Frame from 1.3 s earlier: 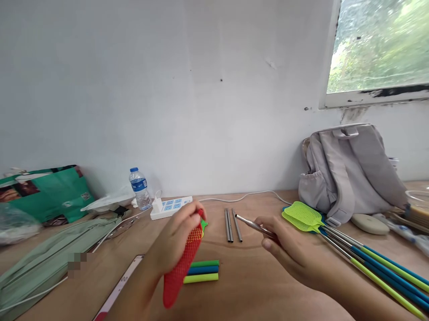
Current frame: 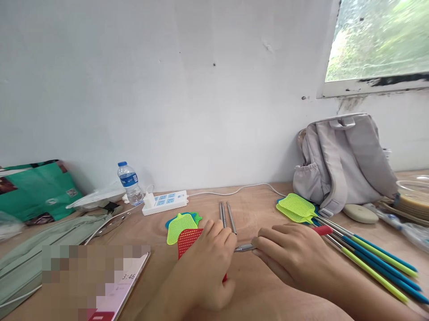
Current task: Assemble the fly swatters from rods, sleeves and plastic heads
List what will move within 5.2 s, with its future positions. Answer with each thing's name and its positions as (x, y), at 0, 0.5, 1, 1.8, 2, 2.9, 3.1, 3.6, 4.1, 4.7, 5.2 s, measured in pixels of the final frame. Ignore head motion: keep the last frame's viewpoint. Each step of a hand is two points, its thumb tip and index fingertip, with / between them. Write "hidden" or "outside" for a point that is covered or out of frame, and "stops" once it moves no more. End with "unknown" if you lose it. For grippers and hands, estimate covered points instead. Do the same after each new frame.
red swatter head: (190, 243) (206, 246) (302, 209) stops
metal rod with red sleeve: (285, 239) (290, 249) (352, 235) (371, 250) stops
yellow-green handle sleeve: (192, 275) (192, 275) (192, 275) (207, 271) (210, 276) (251, 283) (251, 279) (249, 287) (250, 286) (253, 282) (254, 284)
telescopic metal rod: (231, 218) (231, 218) (231, 218) (239, 217) (248, 222) (269, 245) (261, 241) (246, 242) (256, 265) (263, 252) (267, 255)
left hand: (227, 278)/(232, 266) (233, 260)/(235, 250) (200, 225)/(197, 234) (194, 276)/(207, 276) (198, 277)/(207, 281) (250, 290)/(256, 288) (253, 282)/(255, 289) (251, 269)/(252, 282) (211, 238)/(214, 231) (196, 236)/(190, 231) (175, 222)/(178, 224)
right hand: (261, 246)/(266, 256) (270, 251)/(261, 251) (341, 230)/(336, 233) (244, 226)/(243, 224) (257, 230)/(254, 231) (256, 261)/(258, 257) (258, 264)/(254, 262) (247, 256)/(246, 251) (251, 259)/(248, 279) (254, 240)/(250, 258) (256, 245)/(250, 261)

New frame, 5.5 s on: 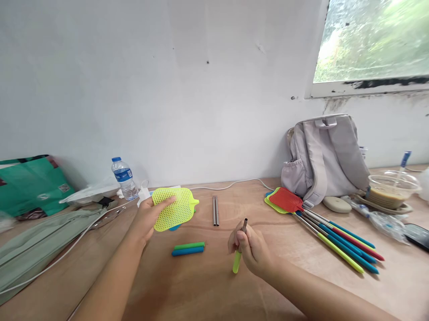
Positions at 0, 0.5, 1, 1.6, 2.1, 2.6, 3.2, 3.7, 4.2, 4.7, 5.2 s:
yellow-green swatter head: (174, 208) (190, 220) (191, 223) (194, 227) (198, 236) (200, 236) (273, 174) (279, 198) (268, 220) stops
yellow-green handle sleeve: (237, 261) (263, 245) (292, 227) (314, 220) (314, 222) (313, 224) hidden hidden (341, 238) stops
telescopic metal rod: (243, 232) (236, 220) (246, 224) (257, 222) (265, 229) (264, 229) (304, 187) (307, 207) (302, 228) stops
telescopic metal rod: (217, 210) (217, 210) (217, 210) (217, 210) (217, 210) (217, 210) (217, 210) (217, 210) (217, 210) (222, 209) (227, 214)
left hand: (177, 197)/(175, 196) (192, 203)/(194, 203) (195, 205)/(197, 206) (202, 206)/(196, 209) (212, 217)/(205, 217) (212, 217)/(205, 219) (192, 211)/(187, 213) (184, 251)/(193, 241) (182, 252)/(193, 247) (179, 252)/(191, 251) (183, 257)/(194, 256)
right hand: (239, 235)/(232, 250) (238, 227)/(232, 228) (242, 228)/(235, 226) (250, 226)/(245, 222) (256, 233)/(260, 237) (255, 232)/(256, 236) (297, 188)/(302, 193) (287, 197)/(287, 191) (221, 220)/(218, 219) (230, 216)/(229, 214) (232, 217)/(232, 208)

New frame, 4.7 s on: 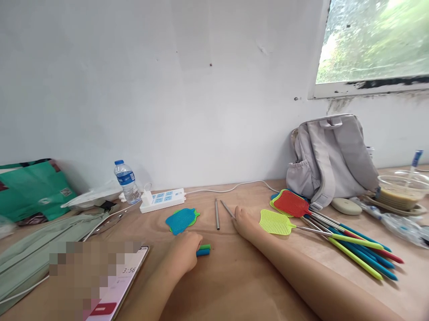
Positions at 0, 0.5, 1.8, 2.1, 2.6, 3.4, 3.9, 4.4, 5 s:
yellow-green swatter head: (276, 223) (276, 223) (276, 223) (276, 223) (276, 223) (289, 175) (290, 193) (280, 193) (280, 193)
yellow-green handle sleeve: (357, 241) (357, 241) (357, 241) (357, 241) (351, 238) (343, 234) (346, 225) (348, 228) (352, 234)
blue handle sleeve: (202, 252) (201, 260) (234, 249) (238, 243) (230, 247) hidden hidden hidden (230, 241)
telescopic metal rod: (313, 231) (313, 231) (313, 231) (313, 231) (315, 220) (318, 205) (324, 213) (322, 214) (320, 215)
telescopic metal rod: (229, 211) (236, 217) (248, 215) (240, 210) (212, 219) (240, 238) (243, 240) (243, 239) (230, 222)
left hand: (185, 257)/(197, 257) (189, 263)/(200, 261) (235, 257)/(239, 254) (237, 244)/(240, 234) (218, 236)/(231, 242) (234, 253)/(248, 253) (236, 255)/(250, 256) (238, 255)/(250, 256) (231, 240)/(238, 250)
right hand: (235, 219)/(234, 217) (238, 220)/(238, 210) (239, 237)/(237, 233) (238, 233)/(235, 232) (291, 230)/(283, 226) (311, 194)/(306, 196) (312, 211)/(316, 212) (310, 211)/(311, 209) (271, 213)/(266, 203)

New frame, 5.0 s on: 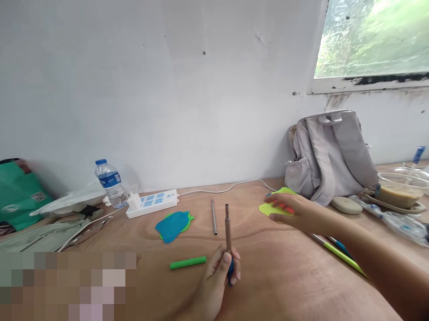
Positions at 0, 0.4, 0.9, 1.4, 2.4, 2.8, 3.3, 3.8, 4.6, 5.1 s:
blue swatter head: (173, 226) (173, 226) (173, 226) (173, 222) (174, 216) (167, 209) (175, 254) (186, 275) (194, 285) (245, 250)
yellow-green handle sleeve: (364, 240) (371, 247) stops
blue handle sleeve: (231, 270) (232, 274) (230, 275) (231, 279) (232, 283) (234, 283) (271, 235) (305, 193) (298, 196) (352, 217)
telescopic metal rod: (228, 230) (231, 237) (234, 237) (236, 245) (235, 249) (238, 246) (237, 211) (249, 223) (252, 238) (287, 234)
left hand: (229, 252)/(237, 262) (229, 253)/(239, 259) (199, 234)/(195, 226) (178, 234)/(176, 224) (156, 231)/(171, 218) (167, 205)/(166, 196) (182, 223)/(184, 216) (195, 247)/(195, 235) (206, 260)/(201, 251) (209, 241)/(204, 224)
right hand: (272, 217)/(267, 206) (228, 201)/(228, 224) (230, 208)/(225, 240) (233, 222)/(231, 262) (233, 224)/(232, 258) (238, 220)/(235, 252) (244, 211)/(241, 225) (250, 230)/(234, 228) (250, 244)/(250, 249) (285, 235)/(281, 239)

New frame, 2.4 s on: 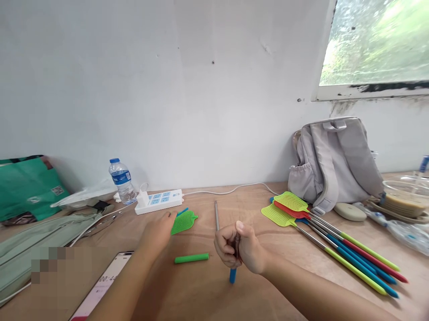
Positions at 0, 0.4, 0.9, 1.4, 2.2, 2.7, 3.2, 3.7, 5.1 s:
blue swatter head: (180, 213) (176, 205) (186, 241) (194, 261) (201, 270) (246, 247) (289, 194) hidden (260, 219)
blue handle sleeve: (233, 274) (237, 276) (271, 234) (303, 193) (294, 197) (351, 220) (351, 245) hidden (330, 265)
green handle sleeve: (192, 258) (192, 258) (192, 258) (192, 258) (192, 258) (192, 258) (192, 258) (197, 256) (232, 246)
telescopic metal rod: (237, 244) (241, 243) (239, 209) (250, 219) (251, 233) (288, 235) (319, 217) hidden hidden
telescopic metal rod: (217, 216) (217, 216) (217, 216) (217, 216) (217, 216) (217, 216) (217, 216) (217, 216) (239, 202)
left hand: (163, 226)/(177, 215) (175, 202)/(174, 194) (190, 217)/(191, 213) (201, 239)/(200, 230) (210, 251)/(205, 245) (212, 237)/(208, 221) (195, 247)/(194, 247) (183, 264)/(189, 258) (234, 255)/(233, 256)
right hand: (236, 221)/(234, 252) (240, 217)/(237, 247) (246, 209)/(243, 222) (251, 226)/(236, 224) (251, 239)/(251, 244) (285, 236)/(281, 240) (307, 207)/(321, 215) unknown

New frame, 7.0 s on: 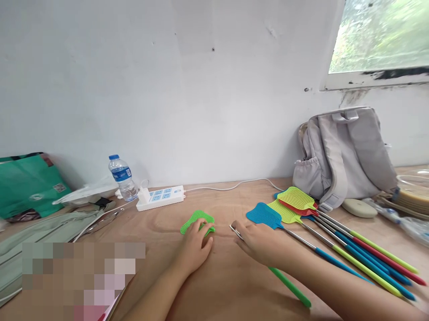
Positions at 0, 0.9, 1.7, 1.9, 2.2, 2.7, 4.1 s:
green swatter head: (198, 223) (210, 227) (211, 230) (215, 232) (214, 233) (206, 226) (276, 208)
green handle sleeve: (292, 287) hidden hidden (291, 291) (303, 305) hidden (332, 241)
telescopic metal rod: (248, 243) (235, 245) (235, 245) (237, 248) (250, 262) (245, 246) (308, 225)
left hand: (210, 236)/(216, 226) (220, 245)/(230, 234) (228, 255)/(234, 238) (214, 237)/(216, 222) (206, 230)/(201, 216) (203, 223)/(203, 220) (202, 225)/(208, 228)
right hand: (239, 238)/(237, 235) (232, 245)/(231, 247) (234, 248)/(231, 244) (233, 244)/(233, 240) (257, 274)/(262, 271) (260, 254)/(258, 261) (321, 229)/(305, 222)

